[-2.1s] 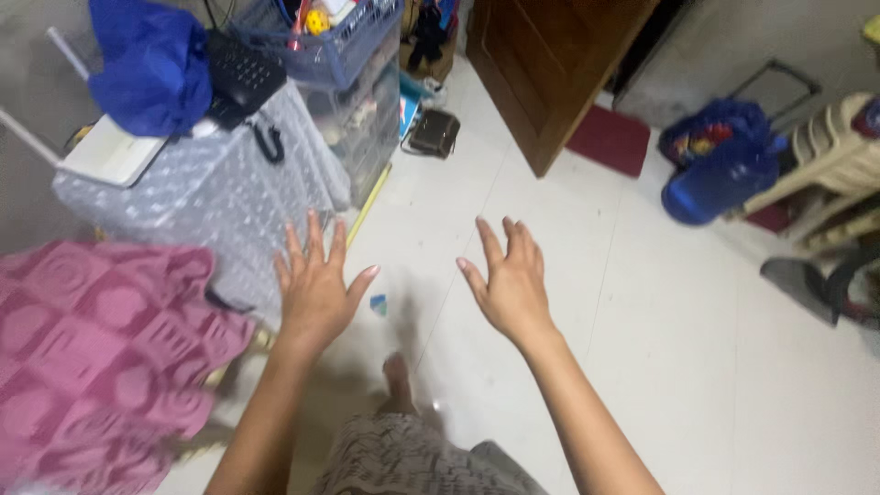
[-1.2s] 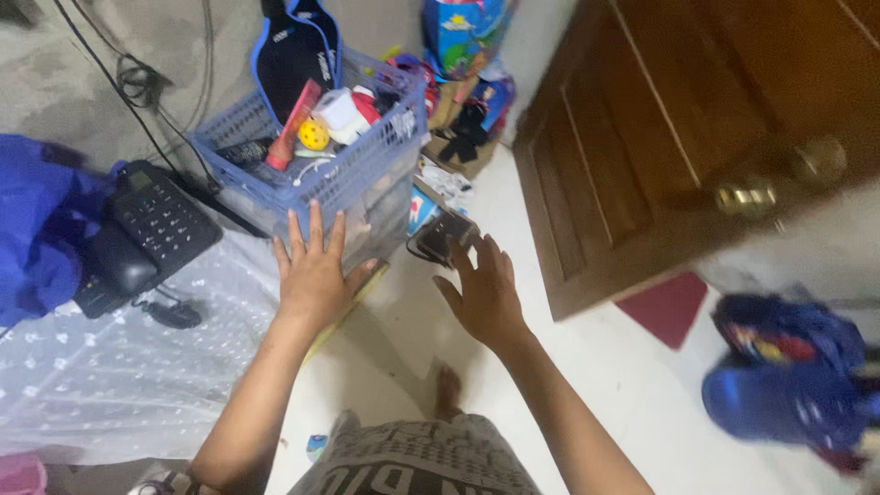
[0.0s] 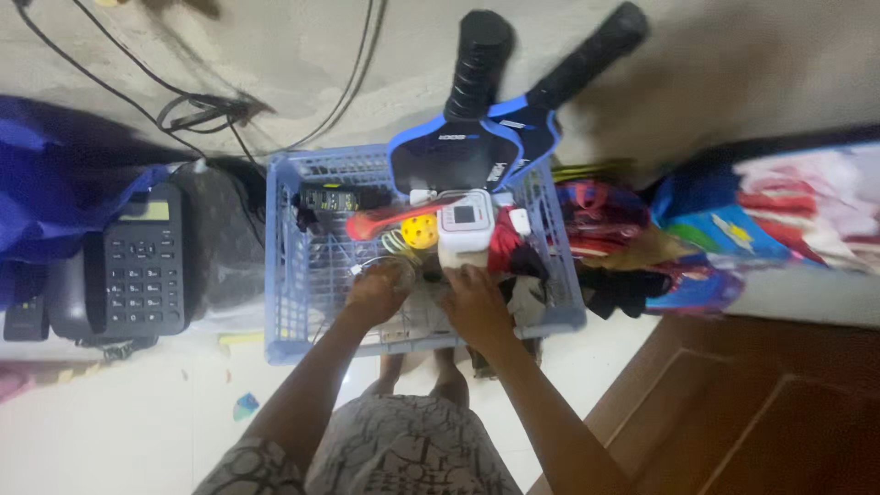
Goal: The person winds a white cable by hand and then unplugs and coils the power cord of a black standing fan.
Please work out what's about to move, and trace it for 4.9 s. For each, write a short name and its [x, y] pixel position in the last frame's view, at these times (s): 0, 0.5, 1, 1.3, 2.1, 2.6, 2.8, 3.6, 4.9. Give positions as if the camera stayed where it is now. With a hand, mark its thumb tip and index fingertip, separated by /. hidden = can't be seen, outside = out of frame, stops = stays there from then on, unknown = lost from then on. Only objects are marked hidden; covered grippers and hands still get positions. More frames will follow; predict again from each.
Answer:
white cable: [385, 265] hidden hidden hidden [428, 257] [441, 203] [444, 186] [443, 180] [471, 200]
left hand: [409, 291]/[404, 264] [407, 287]/[411, 264] [408, 280]/[402, 265] [416, 266]/[411, 257] [415, 237]/[413, 242] [410, 204]/[411, 194] [416, 187]/[415, 170] [438, 172]/[432, 145] [423, 179]/[442, 168]
right hand: [442, 297]/[448, 268] [431, 285]/[421, 267] [428, 284]/[423, 271] [426, 273]/[427, 264] [440, 255]/[442, 251] [470, 201]/[461, 189] [467, 187]/[460, 169] [480, 183]/[483, 176] [532, 179]/[516, 195]

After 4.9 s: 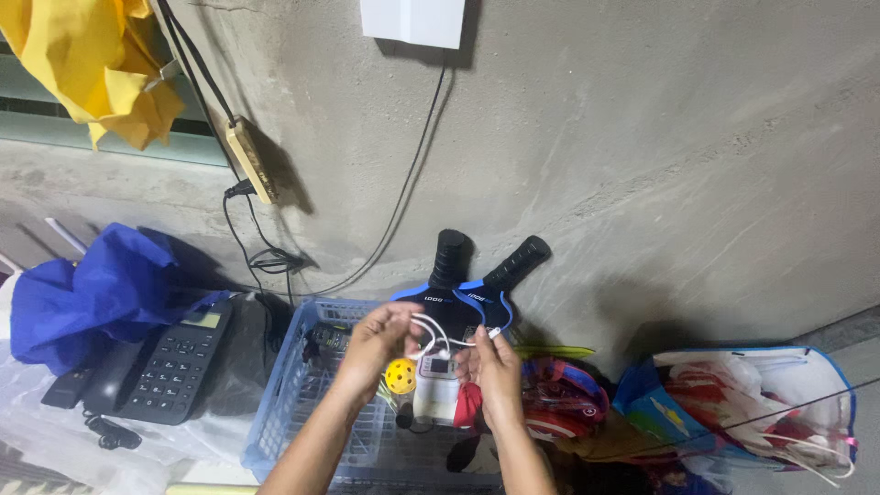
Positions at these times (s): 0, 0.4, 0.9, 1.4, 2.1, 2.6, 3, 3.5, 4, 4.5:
white cable: [436, 337] [424, 329] [435, 335] [435, 342] [436, 314] [417, 327] [468, 353] [461, 346] [468, 349] [434, 318]
left hand: [405, 316]/[419, 312] [388, 311]/[388, 293] [422, 321]/[425, 308] [439, 336]/[432, 312] [403, 308]/[421, 309] [334, 285]/[360, 290] [366, 319]/[363, 338] [436, 333]/[428, 284] [455, 352]/[467, 350] [433, 317]/[438, 304]
right hand: [481, 331]/[470, 343] [481, 335]/[469, 343] [452, 340]/[448, 324] [449, 347]/[454, 321] [479, 330]/[479, 329] [508, 341]/[507, 337] [513, 333]/[514, 331] [461, 342]/[459, 332] [476, 330]/[472, 320] [437, 346]/[442, 336]

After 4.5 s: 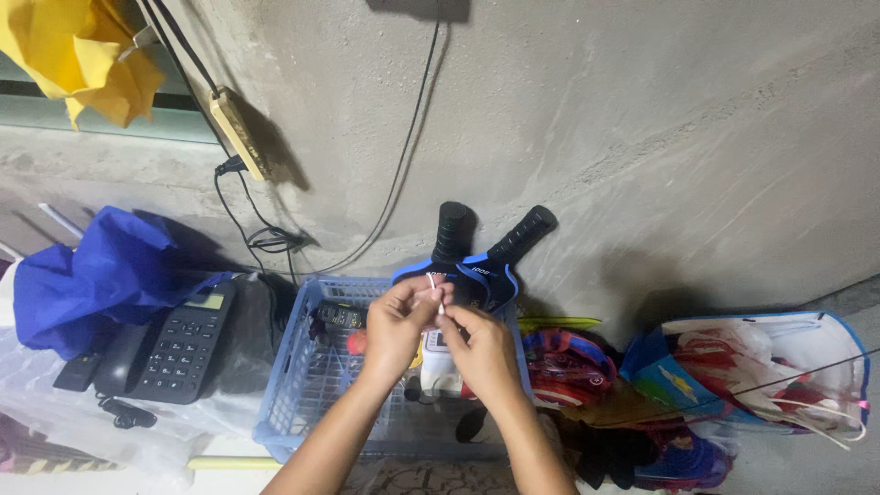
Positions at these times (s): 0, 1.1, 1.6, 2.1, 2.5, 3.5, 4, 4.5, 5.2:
white cable: [437, 293] [445, 307] [434, 296] [435, 286] [428, 289] [441, 317] [434, 323] [425, 327] [400, 349]
left hand: [437, 292]/[441, 279] [446, 299]/[458, 298] [429, 294]/[427, 285] [435, 292]/[450, 279] [414, 308]/[426, 284] [441, 321]/[440, 319] [440, 324]/[444, 332] [423, 330]/[431, 334] [399, 352]/[408, 361]
right hand: [441, 321]/[446, 311] [468, 297]/[457, 294] [445, 309]/[449, 317] [453, 302]/[444, 296] [443, 307]/[445, 315] [451, 326]/[457, 317] [454, 309]/[451, 300] [437, 352]/[431, 326] [413, 360]/[404, 344]

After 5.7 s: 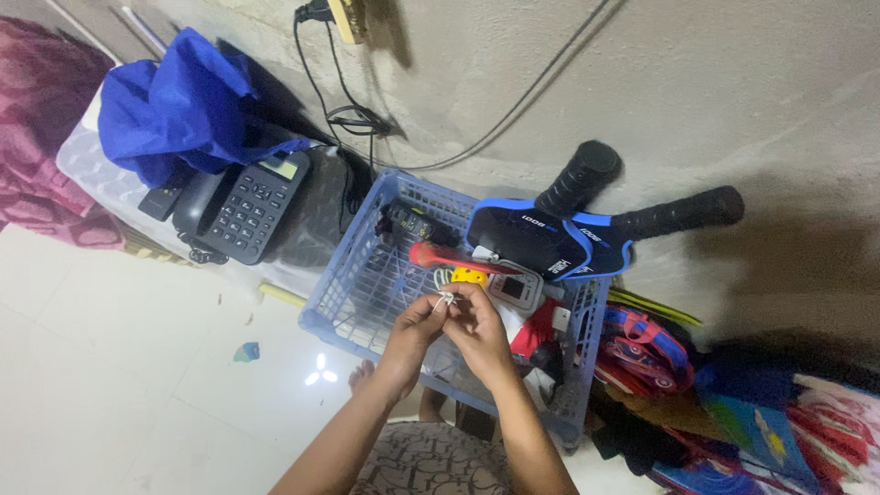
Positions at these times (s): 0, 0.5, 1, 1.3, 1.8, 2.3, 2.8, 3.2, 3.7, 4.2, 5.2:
white cable: [448, 298] [434, 282] [361, 312] [284, 363] [66, 486] outside outside outside outside outside outside
left hand: [443, 305]/[458, 309] [421, 292]/[431, 305] [360, 319]/[359, 312] [280, 371]/[277, 367] outside outside outside outside outside outside outside
right hand: [441, 318]/[445, 291] [432, 302]/[438, 293] [375, 325]/[372, 299] [304, 365]/[300, 341] [90, 476]/[88, 458] outside outside outside outside outside outside

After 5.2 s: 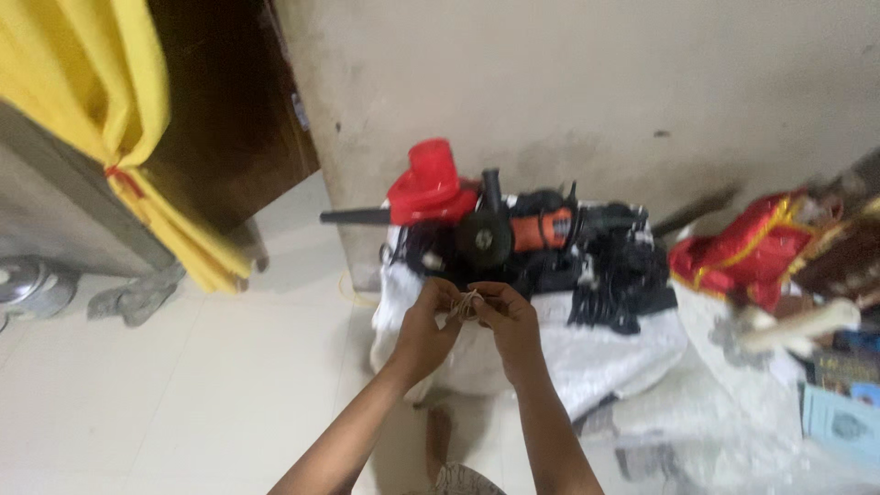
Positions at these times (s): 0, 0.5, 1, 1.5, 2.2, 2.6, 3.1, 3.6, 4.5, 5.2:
white cable: [463, 304] [494, 211] [515, 196] [525, 194] [512, 204] hidden hidden hidden hidden hidden
left hand: [455, 318]/[451, 296] [489, 214]/[489, 202] [513, 201]/[509, 183] [517, 197]/[524, 180] [502, 200]/[508, 193] [493, 194]/[488, 162] [325, 213]/[281, 184] [62, 345]/outside outside outside
right hand: [477, 299]/[472, 289] [503, 204]/[498, 198] [526, 197]/[521, 192] [534, 194]/[531, 187] [518, 209]/[524, 205] [515, 187]/[525, 169] [376, 191]/[378, 157] [125, 299]/[112, 258] outside outside

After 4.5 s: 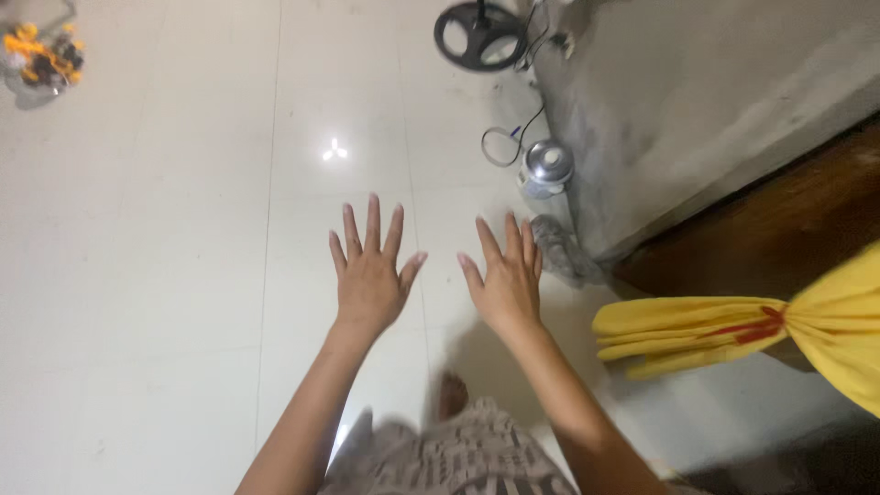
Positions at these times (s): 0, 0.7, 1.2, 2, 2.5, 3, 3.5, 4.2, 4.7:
left hand: [425, 253]/[398, 203] [361, 38]/[358, 1] outside outside outside outside outside outside outside
right hand: [462, 259]/[481, 220] [390, 66]/[415, 47] outside outside outside outside outside outside outside

